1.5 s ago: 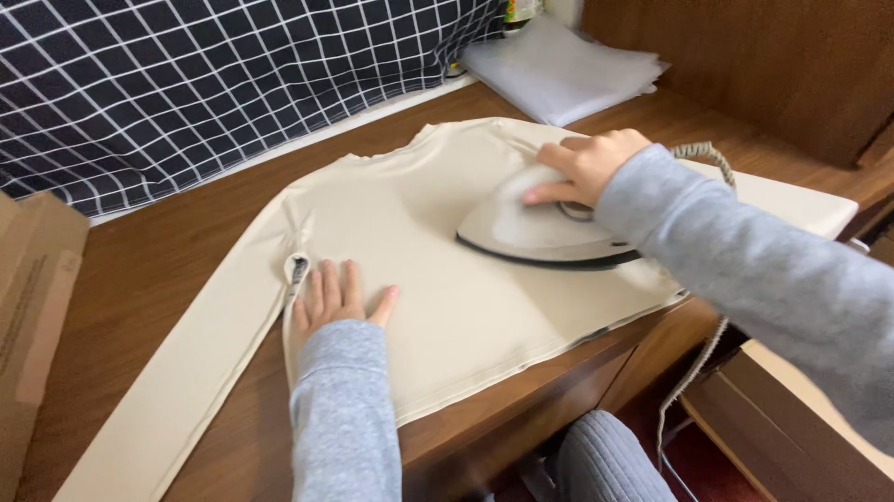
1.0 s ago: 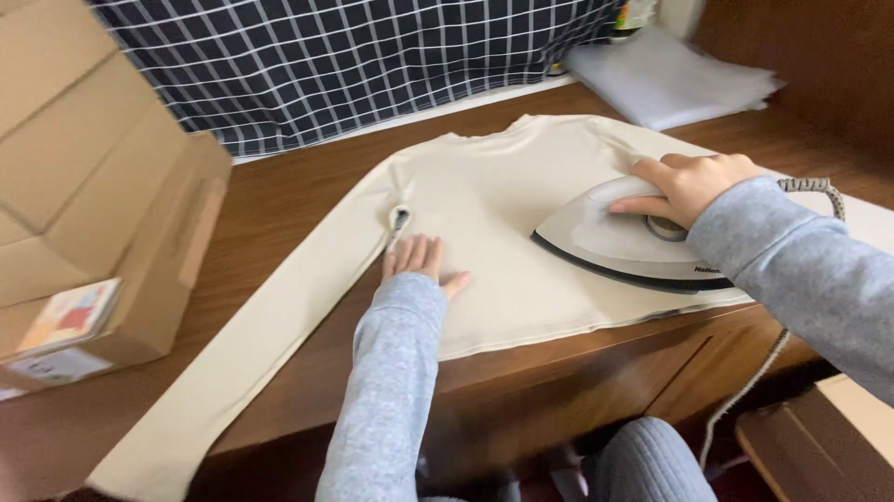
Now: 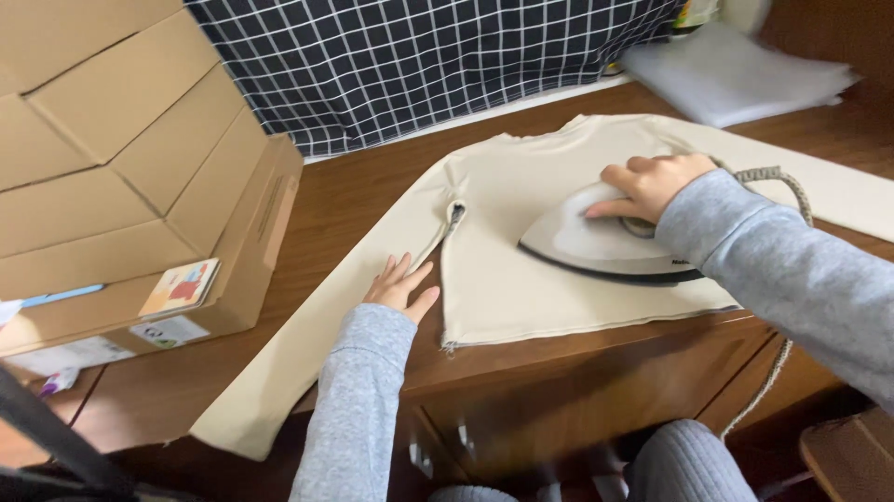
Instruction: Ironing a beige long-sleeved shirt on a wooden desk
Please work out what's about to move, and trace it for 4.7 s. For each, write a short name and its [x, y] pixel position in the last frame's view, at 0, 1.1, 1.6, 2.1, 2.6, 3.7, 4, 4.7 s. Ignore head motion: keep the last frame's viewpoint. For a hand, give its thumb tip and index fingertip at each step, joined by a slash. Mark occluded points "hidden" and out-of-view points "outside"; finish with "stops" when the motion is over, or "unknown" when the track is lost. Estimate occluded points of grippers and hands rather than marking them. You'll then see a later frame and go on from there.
white electric iron: [617, 234] [652, 197] [658, 192] [658, 193] [658, 192] [656, 186] stops
left hand: [439, 291]/[432, 267] [520, 228]/[494, 213] stops
right hand: [591, 216]/[615, 178] [627, 175]/[661, 146] [634, 166]/[668, 138] [635, 170]/[662, 138] [638, 170]/[668, 139] [638, 163]/[672, 136] stops

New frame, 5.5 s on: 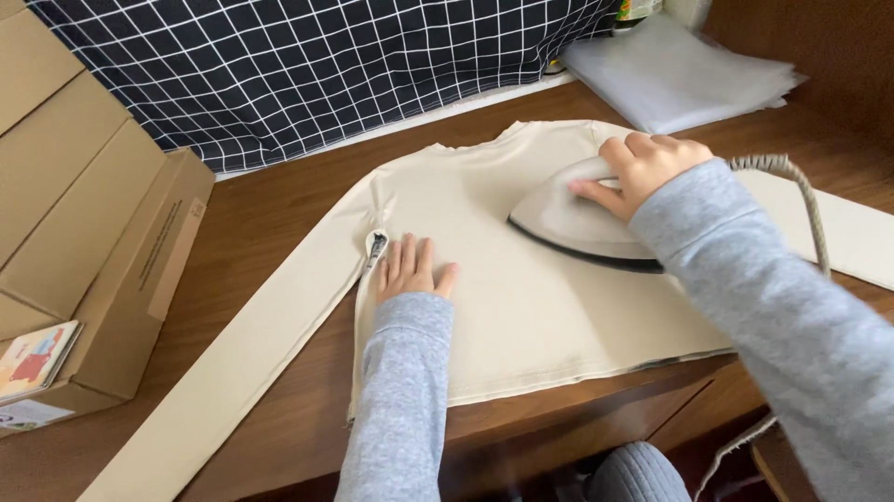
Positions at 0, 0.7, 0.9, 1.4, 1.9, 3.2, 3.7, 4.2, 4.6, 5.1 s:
white electric iron: [602, 215] [595, 230] [601, 215] [594, 217] [590, 225] [603, 278] [600, 284] [562, 282] [511, 300] [503, 315]
left hand: [457, 262]/[428, 244] [455, 264]/[427, 243] [455, 262]/[426, 243] [456, 262]/[426, 243] [449, 268]/[425, 241] [450, 269]/[423, 242] [444, 277]/[421, 247] [379, 362]/[379, 328] [384, 376]/[383, 338] [380, 380]/[382, 341]
right hand: [573, 187]/[613, 156] [564, 218]/[604, 174] [565, 187]/[622, 159] [559, 190]/[615, 164] [550, 202]/[622, 176] [563, 245]/[610, 215] [565, 264]/[603, 233] [537, 276]/[565, 227] [472, 300]/[512, 248] [481, 323]/[494, 259]

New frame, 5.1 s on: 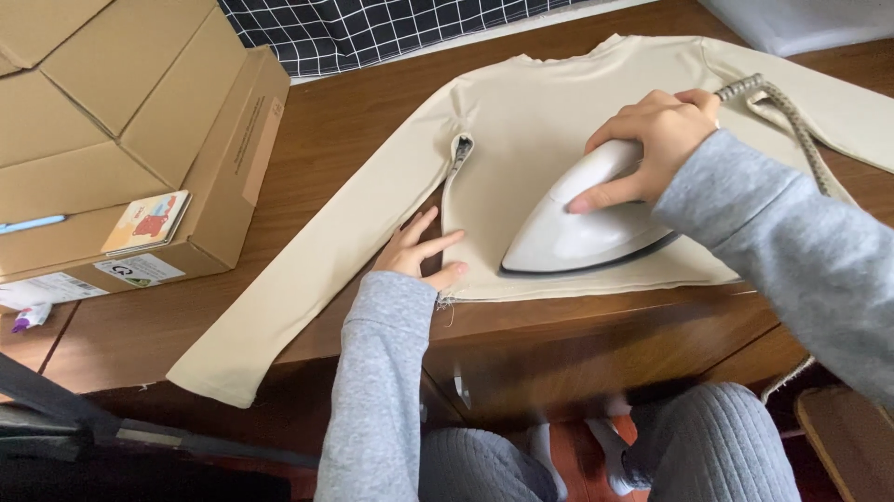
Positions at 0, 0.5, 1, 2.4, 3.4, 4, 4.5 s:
white electric iron: [598, 212] [680, 201] [739, 188] [737, 149] [716, 144] [714, 140] [541, 145]
left hand: [460, 271]/[462, 236] [460, 281]/[464, 239] [468, 277]/[468, 234] [435, 218]/[425, 175] [549, 164]/[510, 149] [467, 185]/[439, 152] [457, 189]/[438, 165]
right hand: [577, 215]/[592, 157] [663, 196]/[675, 144] [745, 187]/[756, 128] [709, 120]/[756, 83] [690, 120]/[747, 76] [685, 89]/[715, 63] [509, 99]/[543, 90]

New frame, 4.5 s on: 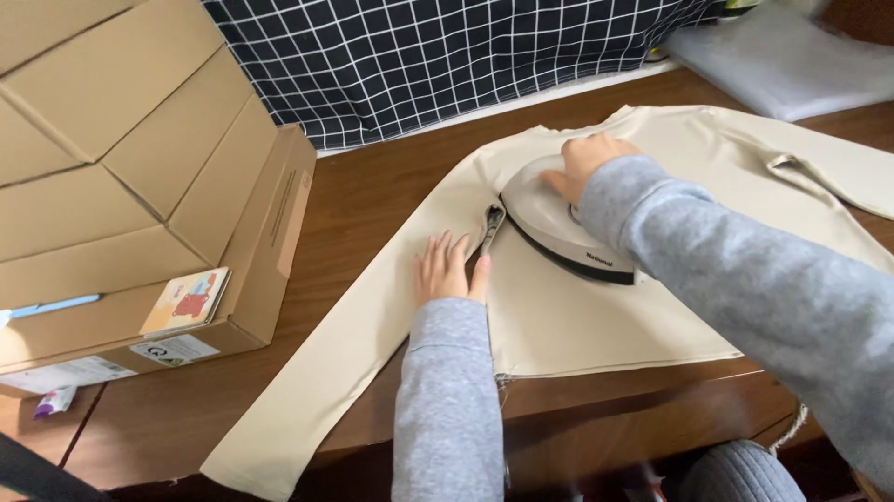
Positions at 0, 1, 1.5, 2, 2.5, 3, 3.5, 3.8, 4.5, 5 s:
white electric iron: [573, 219] [769, 210] [744, 210] [751, 219] [746, 215] [749, 205] [757, 212] [762, 254] [765, 268] [729, 215]
left hand: [489, 262]/[467, 238] [497, 299]/[487, 273] [543, 253]/[507, 218] [600, 247]/[571, 224] [608, 246]/[575, 228] [601, 251]/[573, 225] [611, 248]/[576, 226] [608, 249]/[576, 226] [598, 248]/[569, 228] [563, 307]/[529, 273]
right hand: [541, 178]/[570, 167] [746, 162]/[789, 155] [727, 159]/[773, 145] [716, 182]/[775, 155] [723, 172]/[779, 151] [716, 160]/[786, 148] [717, 180]/[788, 160] [734, 238]/[763, 190] [734, 255]/[764, 212] [709, 162]/[727, 144]

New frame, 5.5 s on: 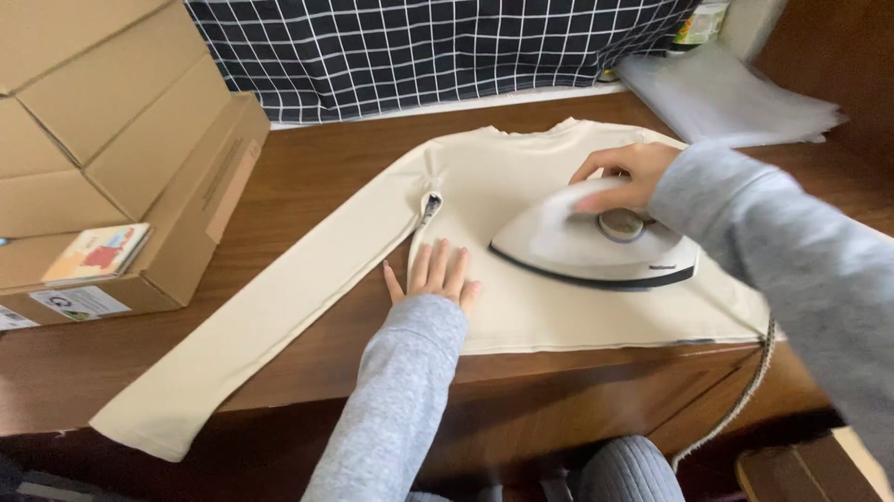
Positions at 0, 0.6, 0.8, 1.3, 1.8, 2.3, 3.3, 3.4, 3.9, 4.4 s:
white electric iron: [598, 236] [664, 221] [666, 218] [713, 271] [678, 217] [704, 263] [638, 218] [605, 220] [558, 269] [667, 223]
left hand: [474, 281]/[463, 253] [481, 284]/[463, 252] [484, 286]/[464, 253] [481, 293]/[463, 258] [491, 291]/[466, 252] [491, 291]/[465, 251] [439, 264]/[439, 242] [431, 258]/[431, 239] [436, 275]/[436, 250] [437, 291]/[457, 273]
right hand: [580, 207]/[575, 182] [650, 178]/[666, 158] [652, 175]/[678, 155] [722, 263]/[684, 222] [667, 171]/[706, 182] [714, 237]/[679, 208] [636, 165]/[649, 157] [604, 169]/[614, 159] [559, 236]/[521, 212] [658, 169]/[676, 164]

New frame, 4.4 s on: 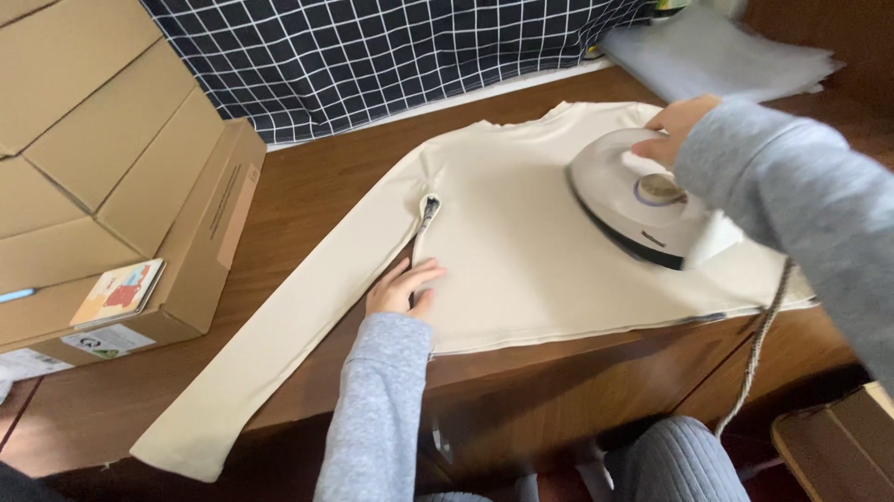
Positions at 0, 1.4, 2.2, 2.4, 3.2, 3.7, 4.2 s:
white electric iron: [648, 198] [633, 176] [630, 175] [632, 174] [627, 176] stops
left hand: [427, 294]/[445, 273] [516, 223]/[488, 208] stops
right hand: [630, 146]/[650, 138] [641, 123]/[665, 118] [617, 142]/[648, 120] [621, 129]/[665, 123] [621, 143]/[618, 114] stops

